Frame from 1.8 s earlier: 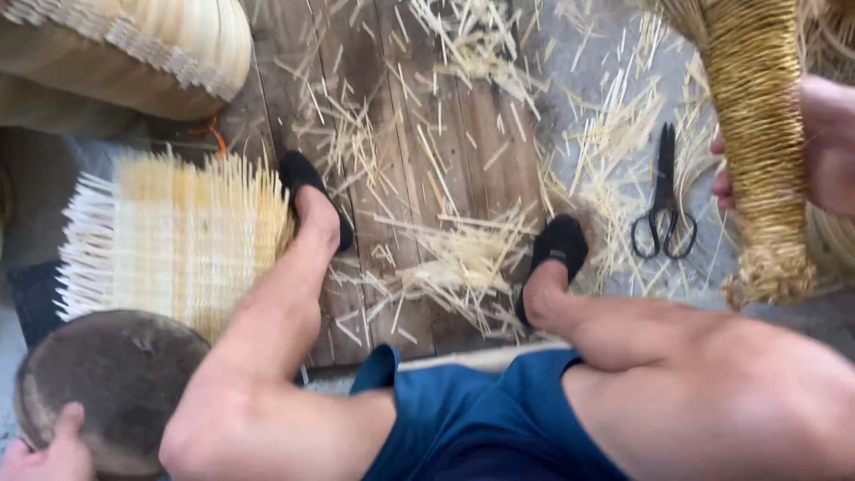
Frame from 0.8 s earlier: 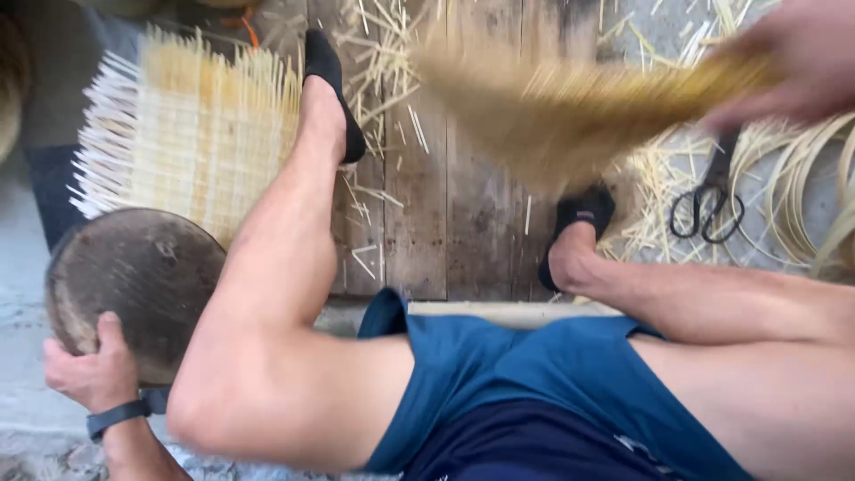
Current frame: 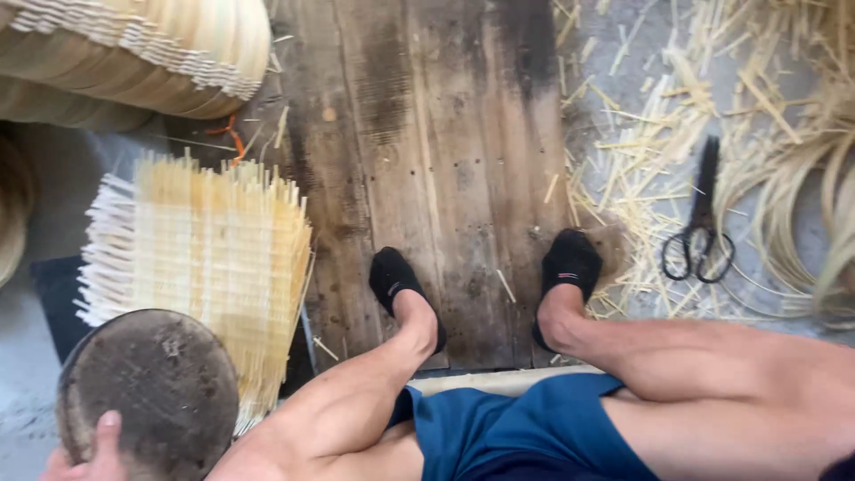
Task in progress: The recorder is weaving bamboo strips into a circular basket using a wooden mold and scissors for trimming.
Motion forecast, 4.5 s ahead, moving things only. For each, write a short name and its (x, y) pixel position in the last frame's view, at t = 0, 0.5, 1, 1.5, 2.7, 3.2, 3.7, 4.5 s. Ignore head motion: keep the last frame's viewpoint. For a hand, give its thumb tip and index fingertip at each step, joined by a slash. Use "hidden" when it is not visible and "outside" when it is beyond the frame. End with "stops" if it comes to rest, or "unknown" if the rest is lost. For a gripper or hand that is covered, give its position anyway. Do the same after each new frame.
straw hand broom: (749, 115) (820, 72) (769, 41) stops
round wooden mold: (148, 397) (247, 159) (457, 122) (469, 143) (455, 137) hidden hidden hidden
large black scissors: (700, 224) (700, 224) (695, 200) (697, 157) (673, 169) stops
woven bamboo mat: hidden hidden hidden hidden (216, 109) (444, 146) (454, 137) (455, 134)
left hand: (116, 424)/(100, 429) (179, 165)/(166, 164) (399, 144)/(388, 153) (427, 203)/(422, 201) (222, 212)/(218, 204) (452, 226)/(455, 198) (368, 169)/(362, 168) (378, 167)/(358, 158)

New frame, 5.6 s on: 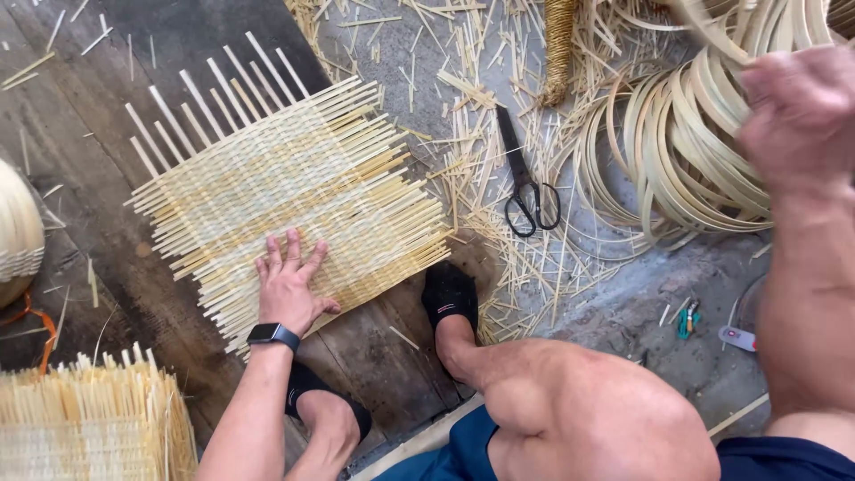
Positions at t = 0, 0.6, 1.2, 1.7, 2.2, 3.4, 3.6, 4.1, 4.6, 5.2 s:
woven bamboo mat: (287, 207) (261, 259) (261, 259) (261, 259) (261, 259) (261, 259) (261, 259) (261, 259) (261, 259) (282, 224)
bamboo hoop: (721, 37) (257, 312) (302, 358) (293, 299) (231, 249) (310, 230) (310, 228) (314, 225) (316, 226) (313, 218)
left hand: (344, 306)/(328, 240) (185, 227)/(234, 228) (119, 250)/(229, 279) (170, 244)/(213, 275) (111, 255)/(152, 248) (254, 272)/(248, 269) (255, 268)/(242, 261) (259, 268)/(249, 264) (258, 268)/(252, 266) (260, 161)/(259, 174)
right hand: (780, 66)/(787, 71) (255, 184)/(297, 118) (229, 237)/(285, 219) (285, 131)/(366, 142) (393, 89)/(386, 135) (400, 176)/(380, 153) (392, 171)/(385, 157) (392, 166)/(397, 159) (390, 172)/(396, 166) (336, 306)/(301, 273)

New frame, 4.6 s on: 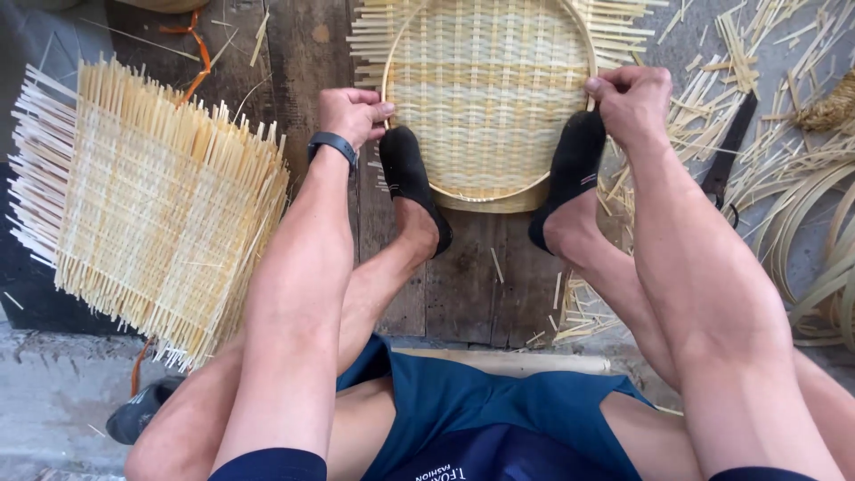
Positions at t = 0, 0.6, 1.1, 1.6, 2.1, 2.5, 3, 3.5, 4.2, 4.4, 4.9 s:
large black scissors: (724, 160) (724, 160) (724, 160) (724, 160) (724, 160) (724, 160) (724, 160) (724, 160) (676, 193) (673, 195) (663, 134)
woven bamboo mat: (490, 94) (489, 70) (476, 70) (467, 76) (465, 90) (474, 85) (474, 85) (475, 59) (482, 154) (480, 154) (475, 159)
bamboo hoop: (489, 94) (492, 84) (474, 95) (468, 86) (465, 93) (475, 84) (475, 84) (476, 63) (479, 155) stops
left hand: (388, 103)/(380, 98) outside outside outside/(444, 15) outside/(393, 32) outside/(376, 9) (356, 78)/(363, 95) (313, 87)/(342, 85) (517, 135)/(429, 125) (508, 166)/(459, 107) (490, 195)/(468, 98)
right hand: (590, 80)/(598, 77) (447, 186)/(440, 135) (484, 8)/outside outside outside/(522, 42) outside/(595, 23) (611, 102)/(626, 130) (602, 92)/(597, 109) (632, 226)/(664, 221) (635, 231)/(684, 225) (615, 193)/(626, 196)

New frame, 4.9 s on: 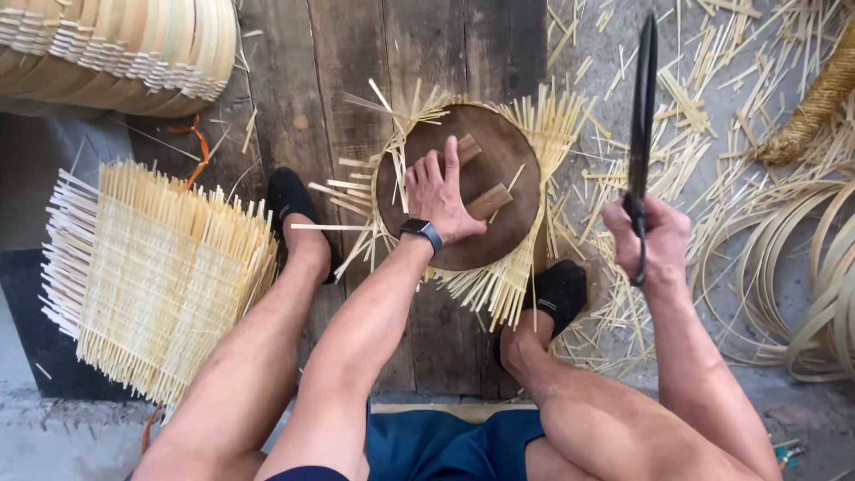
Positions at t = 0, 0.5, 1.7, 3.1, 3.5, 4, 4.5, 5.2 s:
round wooden mold: (457, 186) (449, 182) (458, 189) (449, 194) (451, 196) (446, 202) stops
large black scissors: (641, 154) (592, 162) (560, 157) (563, 164) (566, 161) (556, 162) (577, 143) (524, 157)
woven bamboo mat: (458, 190) (451, 186) (453, 197) (440, 193) (446, 190) (438, 195) (434, 196) (444, 196)
bamboo hoop: (457, 187) (449, 183) (459, 190) (449, 196) (452, 197) (446, 203) stops
left hand: (478, 222)/(445, 134) (479, 221)/(444, 130) (467, 235)/(464, 138) (492, 202)/(429, 152) (491, 231)/(449, 161) (473, 250)/(463, 172) (449, 245)/(473, 195) (446, 257)/(481, 209)
right hand: (602, 214)/(614, 217) (568, 205)/(586, 220) (574, 178)/(610, 167) (584, 171)/(604, 165) (593, 173)/(610, 175) (580, 179)/(594, 179) (594, 173)/(612, 180) (550, 185)/(578, 156)

